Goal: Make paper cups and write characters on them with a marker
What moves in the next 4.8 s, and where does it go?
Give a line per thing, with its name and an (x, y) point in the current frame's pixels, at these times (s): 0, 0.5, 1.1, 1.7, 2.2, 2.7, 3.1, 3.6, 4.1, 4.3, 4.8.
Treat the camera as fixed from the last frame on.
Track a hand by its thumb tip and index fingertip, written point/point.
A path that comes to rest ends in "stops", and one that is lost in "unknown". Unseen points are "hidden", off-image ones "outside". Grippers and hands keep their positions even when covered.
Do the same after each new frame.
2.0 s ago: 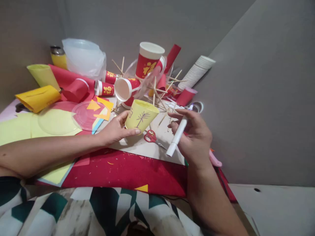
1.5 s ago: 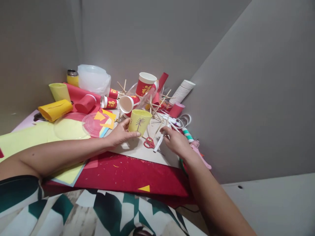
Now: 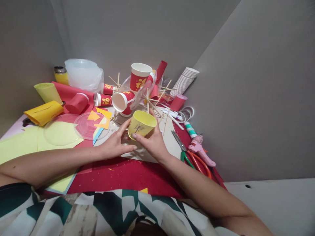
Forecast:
yellow paper cup with drawn character and tree: (142, 125) (139, 128) (147, 130) (150, 133) (149, 133) (148, 128) (149, 127) (148, 131) (143, 128) (150, 125) (172, 110)
left hand: (138, 147)/(137, 118) (140, 143)/(138, 125) (141, 144)/(137, 125) (141, 142)/(143, 125) (140, 141)/(138, 125) (138, 128)/(138, 128) (135, 124)/(142, 131) (132, 125)/(142, 139) (131, 123)/(142, 136) (129, 124)/(140, 139) (142, 144)/(140, 148)
right hand: (132, 133)/(148, 107) (154, 124)/(157, 109) (157, 128)/(149, 129) (150, 140)/(146, 136) (149, 145)/(146, 134) (167, 132)/(177, 115) (156, 134)/(169, 113) (154, 136)/(155, 133) (152, 136)/(150, 136) (156, 132)/(155, 133) (177, 115)/(180, 117)

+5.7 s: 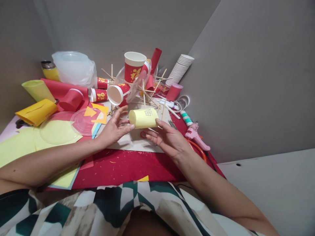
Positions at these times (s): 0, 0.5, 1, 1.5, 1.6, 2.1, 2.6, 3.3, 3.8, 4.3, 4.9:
yellow paper cup with drawn character and tree: (144, 119) (142, 119) (142, 120) (145, 128) (145, 130) (145, 131) (145, 133) (183, 108) (178, 109) (187, 117) (187, 117)
left hand: (137, 126)/(129, 108) (136, 127)/(131, 111) (133, 119)/(133, 118) (137, 124)/(135, 125) (138, 124)/(136, 126) (136, 125)/(137, 125) (136, 123)/(139, 128) (140, 137)/(141, 138) (141, 138)/(140, 140) (142, 138)/(140, 140) (144, 137)/(140, 140)
right hand: (153, 119)/(151, 118) (149, 121)/(146, 121) (166, 108)/(163, 107) (155, 125)/(152, 117) (155, 126)/(151, 121) (154, 127)/(150, 127) (156, 126)/(151, 122) (195, 106)/(192, 109) (184, 102)/(185, 106) (203, 102)/(198, 105) (203, 113)/(208, 107)

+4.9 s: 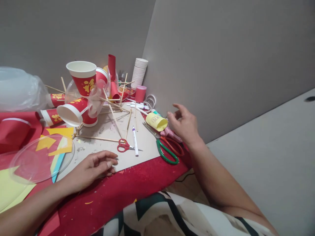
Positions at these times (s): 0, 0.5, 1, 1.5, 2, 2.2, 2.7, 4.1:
yellow paper cup with drawn character and tree: (157, 122) (154, 122) (134, 134) (106, 155) (107, 139) (113, 140) (116, 142) (111, 142)
left hand: (117, 161)/(117, 160) (117, 161)/(118, 160) (101, 142)/(107, 144) (94, 142)/(108, 146) (94, 136)/(100, 134) (99, 139)/(101, 134) (109, 154)/(102, 136) (111, 156)/(100, 137)
right hand: (167, 113)/(170, 106) (157, 123)/(155, 116) (147, 130)/(139, 127) (124, 154)/(109, 145) (129, 132)/(124, 133) (128, 133)/(123, 139) (125, 140)/(123, 143) (130, 126)/(123, 130)

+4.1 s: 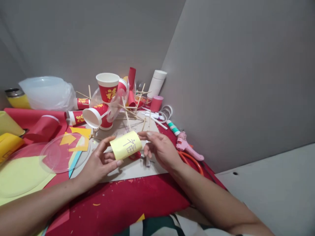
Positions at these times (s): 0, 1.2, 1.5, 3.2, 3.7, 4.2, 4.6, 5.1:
yellow paper cup with drawn character and tree: (126, 146) (131, 147) (131, 147) (130, 147) (130, 148) (129, 145) (128, 146) (133, 149)
left hand: (123, 160)/(115, 139) (122, 157)/(121, 141) (125, 158)/(122, 142) (123, 156)/(121, 142) (124, 158)/(123, 143) (123, 157)/(121, 141) (125, 163)/(120, 141) (126, 166)/(123, 143)
right hand: (146, 132)/(137, 136) (144, 144)/(139, 147) (143, 143)/(138, 148) unknown

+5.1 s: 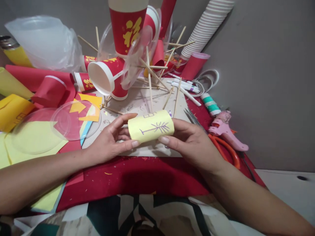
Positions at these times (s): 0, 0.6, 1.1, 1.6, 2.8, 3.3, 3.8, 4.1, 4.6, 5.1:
yellow paper cup with drawn character and tree: (151, 127) (153, 132) (154, 132) (155, 133) (153, 133) (154, 131) (154, 133) (154, 133) (154, 136) (152, 120)
left hand: (140, 146)/(137, 117) (140, 152)/(143, 119) (138, 147)/(141, 116) (137, 154)/(142, 120) (139, 147)/(142, 118) (139, 139)/(142, 119) (140, 142)/(142, 122) (141, 138)/(142, 121) (142, 142)/(146, 127) (137, 126)/(142, 120)
right hand: (156, 138)/(150, 129) (161, 145)/(150, 138) (165, 147)/(148, 142) (171, 121)/(157, 132) (170, 127)/(164, 139) (169, 128)/(159, 133) (169, 128)/(160, 135) (169, 129)/(159, 136) (168, 131)/(156, 140) unknown

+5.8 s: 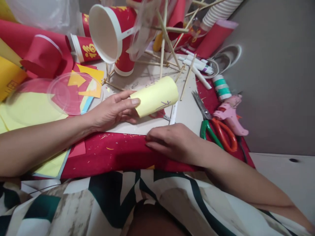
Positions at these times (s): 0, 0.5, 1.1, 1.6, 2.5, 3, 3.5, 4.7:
yellow paper cup with drawn character and tree: (155, 97) (153, 99) (150, 97) (154, 100) (159, 110) (157, 104) (146, 120) hidden
left hand: (143, 101)/(144, 98) (141, 103)/(143, 98) (139, 104)/(138, 92) (143, 118)/(140, 92) (145, 128)/(148, 98) (145, 125)/(145, 93) (144, 141)/(148, 99) unknown
right hand: (148, 144)/(152, 148) (146, 144)/(151, 148) (186, 83)/(173, 86) (174, 93)/(156, 102) (176, 108)/(151, 117) (171, 104)/(168, 102) (161, 132)/(152, 128) (154, 126)/(147, 116)

